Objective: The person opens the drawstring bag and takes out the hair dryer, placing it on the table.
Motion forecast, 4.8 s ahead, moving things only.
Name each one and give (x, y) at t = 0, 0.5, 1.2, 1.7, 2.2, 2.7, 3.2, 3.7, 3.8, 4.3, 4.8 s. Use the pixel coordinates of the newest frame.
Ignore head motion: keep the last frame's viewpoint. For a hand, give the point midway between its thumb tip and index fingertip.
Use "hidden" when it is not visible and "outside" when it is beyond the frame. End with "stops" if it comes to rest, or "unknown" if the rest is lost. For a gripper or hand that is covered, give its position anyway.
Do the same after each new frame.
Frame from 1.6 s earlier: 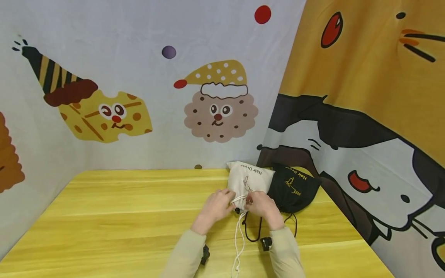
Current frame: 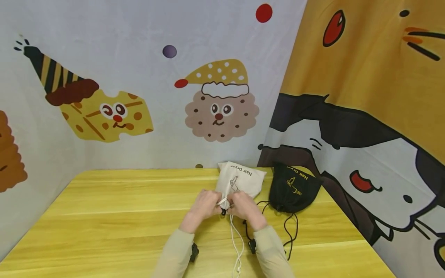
beige drawstring bag: (238, 182) (221, 183) (208, 184) stops
left hand: (221, 208) (207, 212) (199, 214) (197, 213) (198, 214) (199, 213) (197, 210) (194, 207) (194, 206) (191, 206) (188, 207)
right hand: (231, 211) (219, 212) (213, 212) (213, 212) (217, 210) (217, 209) (217, 209) (221, 208) (221, 208) (225, 206) (227, 205)

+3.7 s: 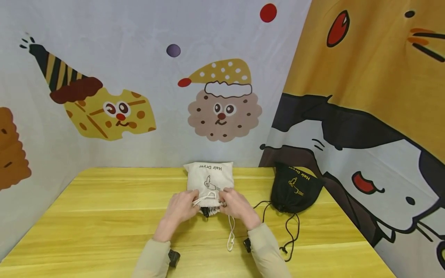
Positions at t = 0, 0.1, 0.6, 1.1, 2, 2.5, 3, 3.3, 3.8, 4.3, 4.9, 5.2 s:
white hair dryer with black cord: hidden hidden (200, 211) (200, 211) (200, 211) (200, 211) (200, 211) (200, 205) (201, 195) (196, 196) (193, 197) (188, 200)
left hand: (196, 206) (196, 205) (193, 205) (190, 206) (184, 205) (186, 205) (196, 204) (208, 208) (198, 201) (196, 200) (193, 199) (188, 201)
right hand: (223, 207) (223, 207) (227, 205) (229, 204) (235, 204) (216, 206) (214, 195) (214, 188) (207, 189) (217, 191) (235, 187) (239, 183)

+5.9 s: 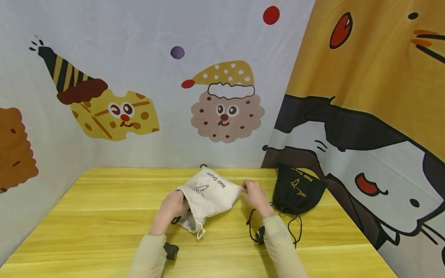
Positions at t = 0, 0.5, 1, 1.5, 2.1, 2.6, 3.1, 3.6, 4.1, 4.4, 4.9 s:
white hair dryer with black cord: (185, 206) (183, 206) (181, 206) stops
left hand: (187, 206) (185, 206) (184, 208) (184, 209) (181, 210) stops
right hand: (243, 190) (246, 191) (248, 191) (250, 192) (253, 193) (254, 195) (252, 195) (236, 178) (213, 173) (209, 175) (212, 178)

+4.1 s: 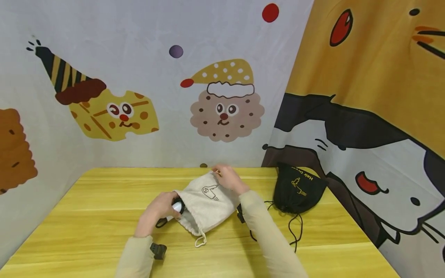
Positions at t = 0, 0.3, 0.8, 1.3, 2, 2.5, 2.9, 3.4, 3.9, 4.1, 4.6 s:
left hand: (181, 210) (180, 209) (180, 209) (180, 209) (177, 210) (176, 211) (180, 209) (179, 210) (172, 215) stops
right hand: (213, 173) (209, 174) (212, 177) (218, 176) (228, 175) (228, 174) (221, 185) (221, 189) stops

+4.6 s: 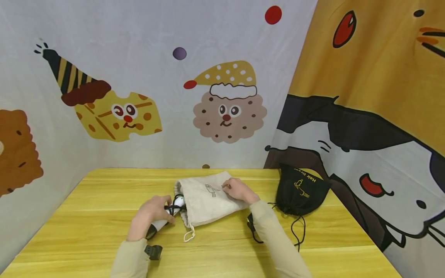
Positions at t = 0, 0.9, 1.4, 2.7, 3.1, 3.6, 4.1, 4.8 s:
left hand: (173, 216) (174, 214) (170, 216) (164, 221) (163, 220) (162, 219) stops

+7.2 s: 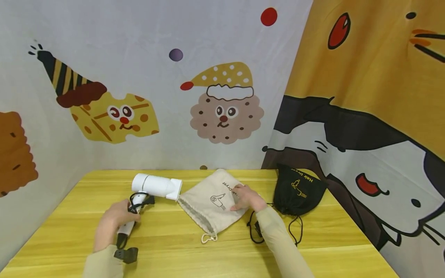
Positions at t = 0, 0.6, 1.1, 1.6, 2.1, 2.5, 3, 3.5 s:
beige drawstring bag: (213, 202) (212, 211) stops
white hair dryer with black cord: (144, 195) (131, 191) (128, 192) stops
left hand: (135, 214) (122, 211) (120, 211) (119, 204) (173, 191) (205, 221) (203, 226) (201, 225)
right hand: (231, 200) (226, 204) (225, 205) (235, 194) (283, 183) (286, 190) stops

